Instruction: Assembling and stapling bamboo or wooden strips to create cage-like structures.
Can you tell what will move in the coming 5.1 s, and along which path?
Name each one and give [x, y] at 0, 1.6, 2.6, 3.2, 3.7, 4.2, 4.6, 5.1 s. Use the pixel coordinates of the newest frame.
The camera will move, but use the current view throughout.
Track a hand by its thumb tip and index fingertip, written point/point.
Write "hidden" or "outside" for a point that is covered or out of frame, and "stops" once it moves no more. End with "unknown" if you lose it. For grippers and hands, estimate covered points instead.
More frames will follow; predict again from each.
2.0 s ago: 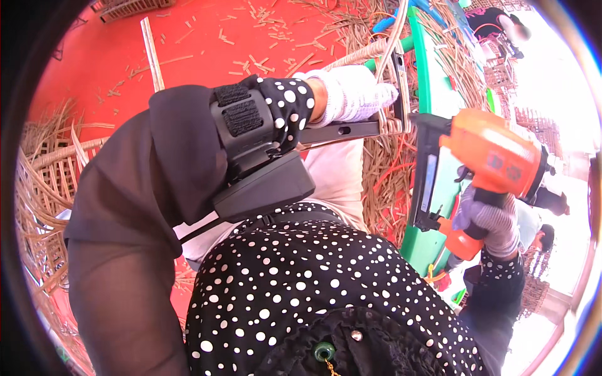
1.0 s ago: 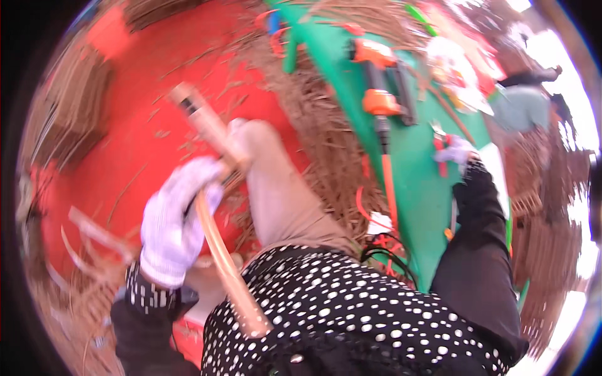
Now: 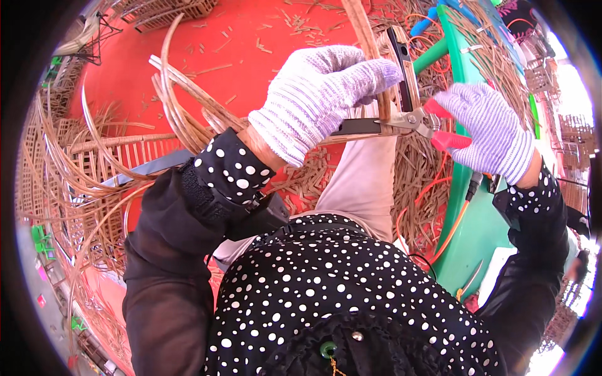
red-handled snips: [425, 126] [477, 216] [481, 234] stops
woven basket with black metal frame: [306, 139] [262, 132] stops
short tan wicker strip: [367, 42] [390, 111] [363, 77] [366, 77] [362, 74] [440, 85] [435, 168] [416, 169]
short tan wicker strip: hidden hidden [507, 189] [509, 186] [495, 207] [499, 185] [433, 169] [413, 172]
left hand: [384, 68]/[389, 72] [399, 121]/[385, 118] [378, 78]/[353, 91] [383, 81]/[356, 91] [376, 78]/[353, 90] [454, 126]/[430, 132] [441, 170]/[433, 177] [426, 175]/[424, 175]
right hand: [449, 139]/[436, 92] [463, 219]/[465, 216] [513, 200]/[514, 199] [509, 195]/[512, 194] [501, 208]/[502, 207] [503, 194]/[498, 190] [444, 179]/[438, 178] [478, 222]/[497, 221]

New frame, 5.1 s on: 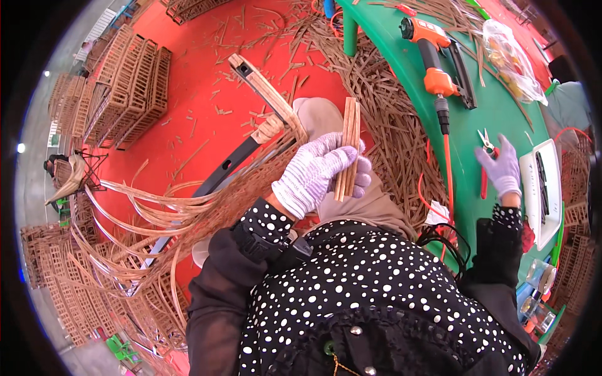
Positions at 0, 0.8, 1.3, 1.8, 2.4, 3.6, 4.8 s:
orange pneumatic staple gun: [435, 58] [435, 58] [435, 58] [435, 58] [435, 58] [434, 46] [320, 157]
red-handled snips: [488, 156] [447, 157] [376, 199] [381, 189] [482, 129] hidden hidden
woven basket with black metal frame: [226, 193] [226, 193] [226, 193] [226, 193] [226, 193] [225, 196] [245, 225]
short tan wicker strip: [345, 149] [323, 215] [318, 205] [319, 207] [170, 140] [268, 188] [291, 189]
short tan wicker strip: [354, 150] [334, 212] [334, 205] [333, 211] [183, 133] [277, 194] hidden
left hand: [354, 148]/[360, 148] [331, 226]/[335, 228] [329, 222]/[333, 222] [331, 224]/[334, 229] [197, 161]/[197, 154] [269, 200]/[274, 195] [289, 199]/[290, 196]
right hand: [476, 148]/[498, 132] [439, 164]/[433, 138] [388, 222]/[370, 188] [387, 205]/[376, 177] [467, 134]/[480, 118] [424, 53]/[440, 42] [322, 179]/[327, 171]

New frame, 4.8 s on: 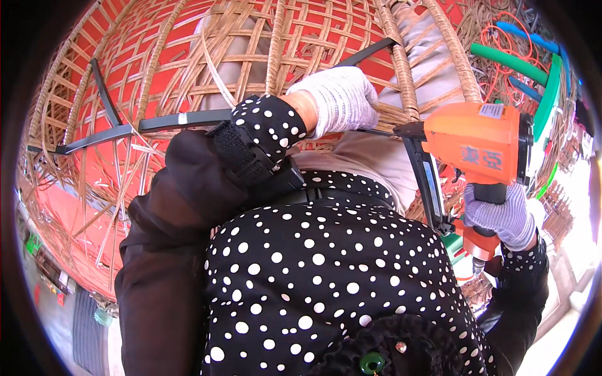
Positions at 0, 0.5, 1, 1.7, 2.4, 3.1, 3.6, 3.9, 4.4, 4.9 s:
orange pneumatic staple gun: [468, 164] [464, 157] [464, 150] [543, 155] [391, 38] [192, 53] [106, 115] [104, 114] [95, 134] [105, 132]
woven basket with black metal frame: [245, 66] [246, 67] [248, 67] [211, 33] [193, 27] [182, 47] [174, 45] [172, 45] [168, 52] [172, 45]
left hand: [375, 122]/[368, 112] [374, 122]/[368, 113] [376, 122]/[368, 114] [417, 74]/[414, 73] [111, 107]/[118, 99] [164, 124]/[172, 116] [159, 130]/[168, 114] [157, 134]/[167, 116] [163, 148]/[167, 124] [162, 144]/[166, 123]
right hand: [467, 208]/[468, 195] [465, 199]/[465, 186] [467, 190]/[465, 172] [531, 196]/[530, 170] [445, 141]/[440, 105] [315, 65]/[313, 26] [202, 106]/[219, 61] [202, 110]/[221, 72] [190, 119]/[205, 79] [212, 126]/[237, 75]

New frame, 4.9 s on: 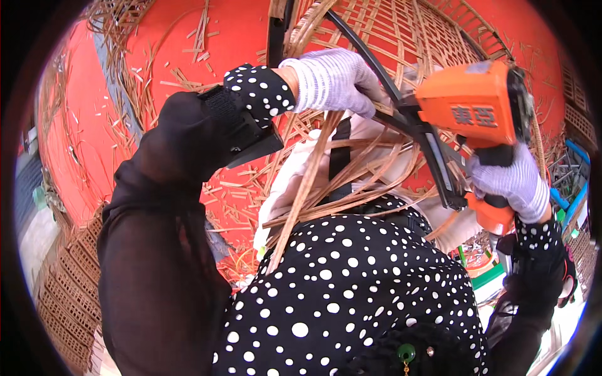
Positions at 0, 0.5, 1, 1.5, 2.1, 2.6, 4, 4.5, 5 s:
orange pneumatic staple gun: [470, 127] [513, 290] [484, 282] [501, 341] stops
woven basket with black metal frame: [400, 56] [470, 97] [510, 125] [521, 159] [549, 243] [541, 222] [533, 272] [521, 191] [528, 194]
left hand: [366, 114]/[368, 100] [428, 131]/[439, 120] [478, 139]/[491, 130] [547, 149]/[558, 132] [428, 260]/[438, 250] [527, 247]/[548, 216] [505, 275]/[526, 242] [515, 269]/[536, 264] [566, 232]/[564, 221]
right hand: [480, 173]/[477, 155] [504, 291]/[515, 290] [481, 275]/[485, 288] [549, 243]/[561, 238] [559, 290]/[556, 278] [544, 313]/[534, 313] [544, 354]/[536, 350] [581, 209]/[575, 211] unknown

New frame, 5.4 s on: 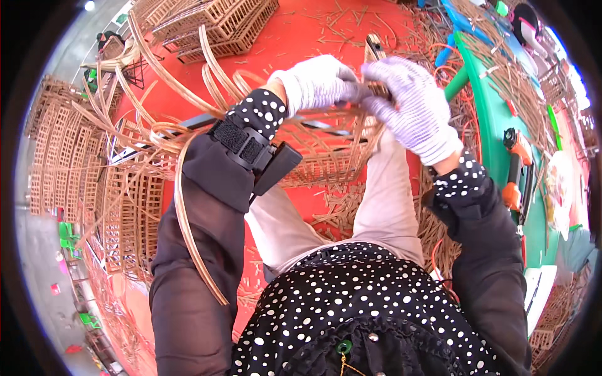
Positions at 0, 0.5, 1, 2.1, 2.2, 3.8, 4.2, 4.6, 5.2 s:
woven basket with black metal frame: [292, 146] [246, 159] [242, 153] [229, 153] [230, 150] [238, 164] [241, 168] [245, 172] [228, 185]
left hand: [362, 97]/[357, 97] [357, 115]/[352, 96] [363, 146]/[349, 141] [364, 62]/[361, 65] [363, 61]/[359, 64] [337, 148]/[334, 130] [346, 149]/[356, 153] [331, 148]/[344, 162] [324, 158]/[330, 178]
right hand: [375, 97]/[376, 73] [368, 108]/[362, 94] [370, 114]/[361, 100] [357, 137]/[362, 103] [357, 133]/[361, 102] [352, 138]/[353, 119] [355, 137]/[354, 118] [359, 143]/[351, 121] [340, 168]/[348, 146]

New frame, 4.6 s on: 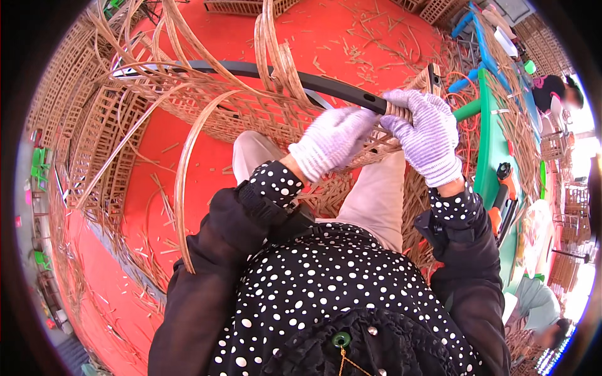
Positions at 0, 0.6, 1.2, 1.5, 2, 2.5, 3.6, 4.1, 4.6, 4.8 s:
orange pneumatic staple gun: [502, 196] [502, 196] [502, 196] [502, 196] [502, 196] [504, 197] [495, 165] [497, 165] [494, 144] [515, 177]
woven basket with black metal frame: [268, 111] [256, 113] [289, 124] [300, 130] [373, 103] [344, 96] [379, 121] [387, 124] [364, 107] [374, 97]
left hand: [367, 114]/[372, 133] [377, 114]/[372, 136] [380, 105]/[367, 106] [380, 110]/[382, 110] [394, 82]/[388, 87] [396, 85]/[389, 90] [403, 111]/[399, 106] [398, 111]/[405, 108] [409, 91]/[392, 92] [405, 89]/[390, 92]
right hand: [391, 120]/[392, 99] [371, 135]/[386, 118] [367, 127]/[389, 119] [376, 126]/[396, 123] [400, 100]/[413, 90] [492, 198]/[513, 198] [476, 213]/[475, 197] [482, 209]/[481, 191] [492, 178]/[489, 168] [513, 185]/[512, 188]

